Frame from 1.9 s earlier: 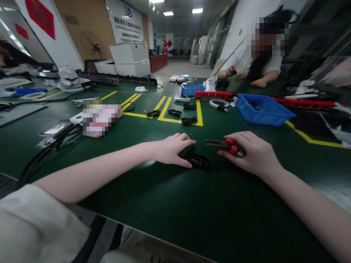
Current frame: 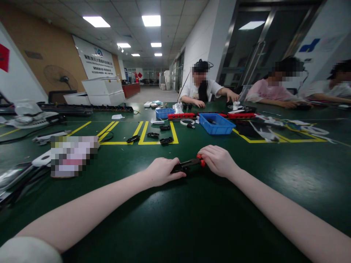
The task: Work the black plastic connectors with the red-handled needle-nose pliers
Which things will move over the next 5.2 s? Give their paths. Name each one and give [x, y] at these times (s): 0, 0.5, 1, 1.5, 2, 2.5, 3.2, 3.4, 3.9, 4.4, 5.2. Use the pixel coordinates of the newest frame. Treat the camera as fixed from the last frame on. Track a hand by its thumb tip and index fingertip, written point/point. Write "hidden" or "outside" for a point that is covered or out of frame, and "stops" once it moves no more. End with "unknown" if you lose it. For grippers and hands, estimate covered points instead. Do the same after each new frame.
black plastic connector: [180, 169] [180, 169] [179, 167] [178, 167] [178, 168] [177, 166] [176, 167] [177, 166] [174, 163] [174, 163] [175, 167]
left hand: [185, 174]/[177, 169] [184, 174]/[177, 169] [184, 171]/[177, 167] [183, 172]/[177, 166] [183, 175]/[176, 166] [183, 170]/[176, 168] [183, 173]/[179, 167] [182, 172]/[182, 160] [181, 171]/[179, 167] stops
right hand: [203, 155]/[199, 156] [202, 156]/[198, 159] [202, 157]/[200, 161] [195, 166]/[200, 163] stops

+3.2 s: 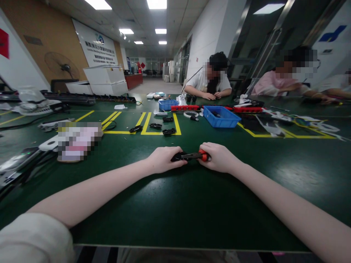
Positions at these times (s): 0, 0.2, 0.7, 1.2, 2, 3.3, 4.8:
red-handled needle-nose pliers: [200, 155] [201, 155] [201, 153] [201, 153] [200, 154] [206, 149] [201, 154]
left hand: [186, 163]/[182, 157] [185, 162]/[184, 151] [184, 161]/[181, 157] [184, 159]/[182, 157] [182, 160]/[181, 160] [200, 156]/[205, 152] [179, 162]/[179, 158]
right hand: [199, 159]/[204, 157] [200, 159]/[205, 157] [200, 157]/[204, 156] [199, 157]/[204, 154] [198, 158]/[203, 156] [197, 152]/[206, 153] [196, 160]/[204, 156]

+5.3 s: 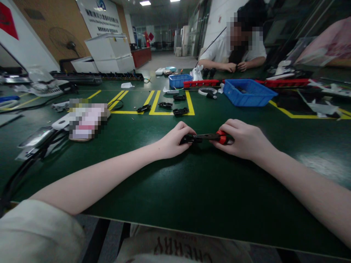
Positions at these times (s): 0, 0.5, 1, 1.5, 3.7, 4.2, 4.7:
red-handled needle-nose pliers: [218, 137] [217, 139] [216, 140] [215, 141] [142, 154] [222, 133] [218, 137]
black plastic connector: [190, 139] [192, 142] [191, 143] [191, 142] [197, 142] [190, 142] [189, 142]
left hand: [189, 143]/[196, 136] [196, 150]/[199, 138] [196, 150]/[198, 140] [196, 149]/[198, 139] [176, 136]/[169, 145] [193, 148]/[193, 138] [193, 147]/[193, 143]
right hand: [213, 141]/[221, 137] [212, 143]/[220, 139] [213, 144]/[219, 140] [212, 145]/[218, 141] [135, 163]/[145, 143] [217, 137]/[223, 131] [215, 141]/[219, 135]

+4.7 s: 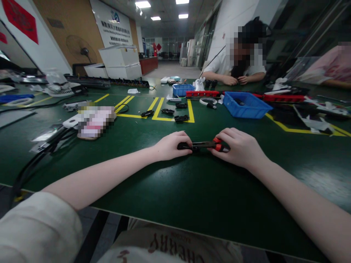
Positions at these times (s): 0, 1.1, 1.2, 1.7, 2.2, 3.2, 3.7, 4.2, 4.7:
left hand: [191, 152]/[191, 148] [190, 150]/[192, 147] [190, 150]/[191, 147] [190, 150]/[193, 144] [191, 150]/[193, 146] [189, 148]/[194, 141] [189, 147]/[193, 139] [189, 148]/[193, 140] [189, 148]/[195, 143]
right hand: [211, 148]/[216, 142] [210, 148]/[215, 144] [207, 150]/[215, 145] [207, 148]/[215, 147] [212, 155]/[211, 135] [212, 152]/[218, 142] [213, 149]/[216, 136] [211, 151]/[217, 143] [211, 153]/[218, 147]

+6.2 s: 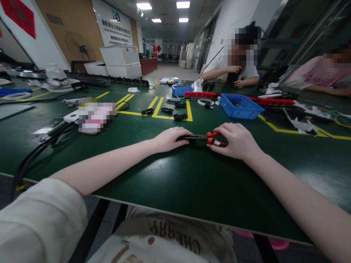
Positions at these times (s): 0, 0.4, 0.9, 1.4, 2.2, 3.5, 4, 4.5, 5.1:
red-handled needle-nose pliers: [208, 137] [214, 135] [210, 140] [209, 140] [208, 141] [208, 141] [207, 141] [203, 143] [202, 143]
left hand: [187, 142]/[193, 136] [187, 143]/[189, 142] [187, 143]/[188, 141] [186, 143]/[192, 136] [184, 141]/[190, 136] [186, 142]/[191, 139] [185, 142]/[190, 136] [184, 139]/[187, 134] [183, 139]/[187, 134]
right hand: [209, 144]/[213, 134] [215, 141]/[219, 129] [211, 147]/[217, 138] [209, 147]/[215, 141] [206, 147]/[214, 142] [208, 148]/[220, 145] [205, 147]/[215, 141] [200, 150]/[209, 142] [202, 148]/[211, 142]

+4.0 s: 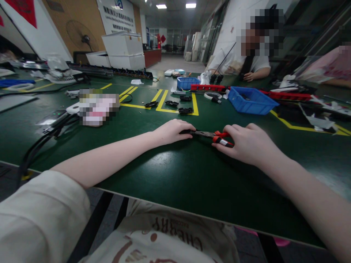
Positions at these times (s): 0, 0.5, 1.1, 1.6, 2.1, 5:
red-handled needle-nose pliers: [214, 137] [210, 139] [210, 138] [211, 139] [212, 136] [221, 129]
left hand: [191, 137]/[196, 131] [190, 134]/[193, 129] [189, 134]/[193, 129] [189, 134]/[194, 130] [190, 133]/[196, 129] [246, 239]/[221, 226]
right hand: [213, 143]/[223, 137] [207, 146]/[217, 138] [210, 144]/[219, 138] [209, 144]/[218, 145] [211, 143]/[221, 141] [220, 136]/[224, 124]

